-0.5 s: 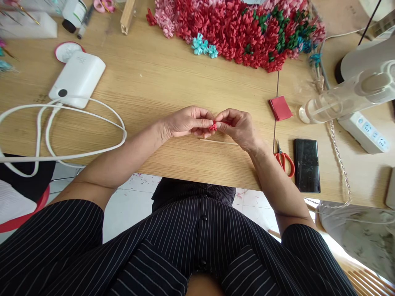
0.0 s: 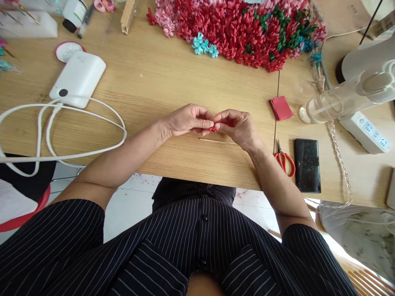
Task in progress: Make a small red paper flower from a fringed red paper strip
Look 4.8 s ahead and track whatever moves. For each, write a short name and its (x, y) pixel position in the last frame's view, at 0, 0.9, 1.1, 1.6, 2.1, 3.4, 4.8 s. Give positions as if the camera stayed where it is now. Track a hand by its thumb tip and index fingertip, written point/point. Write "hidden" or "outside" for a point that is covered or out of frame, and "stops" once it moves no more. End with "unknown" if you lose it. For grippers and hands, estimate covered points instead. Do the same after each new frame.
small red fringed paper flower: (214, 127) (214, 124) (217, 120) (217, 120) (216, 120) (216, 121) (215, 125)
left hand: (219, 126)/(214, 126) (220, 117)/(211, 123) (220, 114)/(217, 115) (222, 115)/(216, 115) (218, 114)/(215, 115) (217, 118)/(217, 115) (216, 126)/(211, 125)
right hand: (210, 126)/(214, 123) (211, 120)/(215, 123) (214, 116)/(217, 121) (216, 112)/(219, 120) (213, 112)/(218, 119) (216, 116)/(216, 121) (216, 122)/(216, 124)

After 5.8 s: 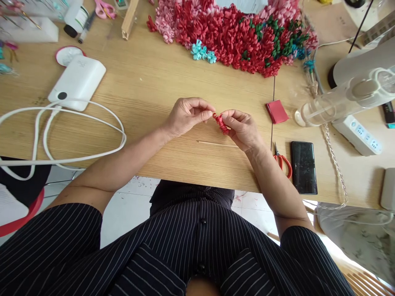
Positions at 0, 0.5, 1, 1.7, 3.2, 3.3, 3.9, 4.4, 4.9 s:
small red fringed paper flower: (220, 123) (222, 122) (215, 126) (212, 126) (208, 132) (208, 128) (220, 120) (219, 122) (215, 121)
left hand: (218, 113)/(213, 113) (218, 116)/(214, 117) (219, 122)/(213, 122) (213, 125)/(209, 125) (215, 127)/(208, 132) (216, 121)/(208, 130) (218, 113)/(210, 113) (218, 114)/(213, 116) (219, 113)/(213, 115)
right hand: (220, 113)/(221, 119) (221, 111)/(222, 118) (214, 122)/(216, 124) (211, 122)/(214, 126) (208, 128)/(211, 130) (211, 125)/(213, 127) (222, 111)/(222, 119) (221, 112)/(220, 119) (214, 114)/(219, 122)

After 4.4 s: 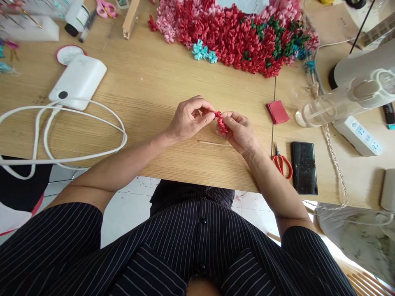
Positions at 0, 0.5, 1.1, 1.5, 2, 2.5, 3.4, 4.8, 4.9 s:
small red fringed paper flower: (220, 122) (216, 122) (215, 125) (213, 123) (213, 123) (211, 128) (210, 126) (214, 128) (215, 127)
left hand: (219, 114)/(213, 116) (220, 113)/(214, 115) (215, 122)/(212, 121) (212, 120)/(210, 121) (215, 120)/(211, 122) (215, 127)/(211, 128) (215, 117)/(210, 120) (212, 123)/(210, 126) (215, 121)/(211, 124)
right hand: (222, 112)/(221, 119) (215, 114)/(220, 122) (216, 121)/(217, 125) (215, 121)/(215, 124) (214, 120)/(215, 123) (212, 123)/(213, 125) (209, 129)/(215, 126) (213, 123)/(215, 127) (213, 121)/(217, 126)

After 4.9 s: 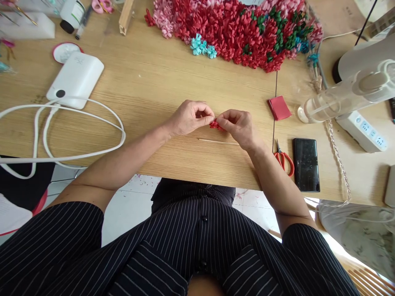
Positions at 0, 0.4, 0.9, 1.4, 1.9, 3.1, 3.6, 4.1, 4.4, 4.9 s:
small red fringed paper flower: (215, 124) (222, 121) (222, 119) (221, 116) stops
left hand: (215, 118)/(211, 122) (220, 118)/(215, 117) (217, 118)/(216, 117) (220, 112)/(211, 113) (220, 113)/(211, 114) (213, 114)/(216, 114) (218, 110)/(211, 111) (219, 112)/(209, 111) (221, 116)/(211, 113) (220, 115)/(214, 115)
right hand: (213, 118)/(217, 123) (215, 111)/(221, 118) (217, 109)/(221, 117) (218, 107)/(224, 116) stops

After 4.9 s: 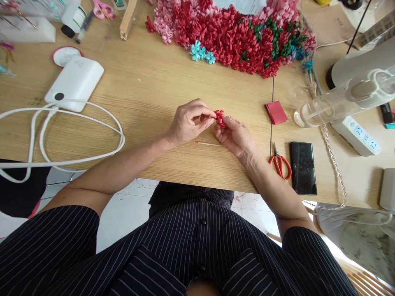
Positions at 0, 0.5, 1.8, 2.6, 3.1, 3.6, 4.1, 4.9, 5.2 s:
small red fringed paper flower: (220, 119) (218, 119) (214, 125) (212, 126) (210, 132) (216, 122) stops
left hand: (218, 119)/(212, 119) (217, 111)/(211, 113) (215, 122)/(210, 122) (214, 124)/(211, 126) (215, 132)/(210, 131) (216, 111)/(212, 113) (218, 124)/(215, 123) (215, 124)/(215, 123) (218, 120)/(210, 122)
right hand: (218, 110)/(221, 117) (216, 109)/(220, 118) (214, 120)/(214, 126) (214, 124)/(214, 127) (214, 127)/(209, 130) (218, 120)/(221, 122) (212, 117)/(220, 123) stops

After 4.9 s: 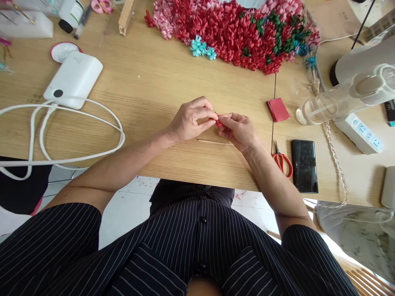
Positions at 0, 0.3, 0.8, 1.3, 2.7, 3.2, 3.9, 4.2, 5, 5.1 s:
small red fringed paper flower: (219, 123) (218, 120) (216, 120) (214, 121) (209, 130) (216, 121) (212, 127) (212, 126) (211, 129) (210, 131)
left hand: (216, 121)/(216, 121) (219, 118)/(211, 119) (217, 112)/(213, 113) (214, 118)/(211, 119) (219, 127)/(211, 130) (219, 114)/(214, 114) (215, 123)/(211, 124) (214, 122)/(210, 123) (214, 128)/(211, 129) (213, 131)/(210, 131)
right hand: (213, 114)/(221, 121) (213, 114)/(221, 120) (213, 115)/(218, 120) (216, 119)/(215, 121) (210, 128)/(214, 128) (217, 115)/(219, 120) (208, 118)/(215, 127) (210, 120)/(214, 124) (208, 126)/(214, 127) (207, 128)/(213, 128)

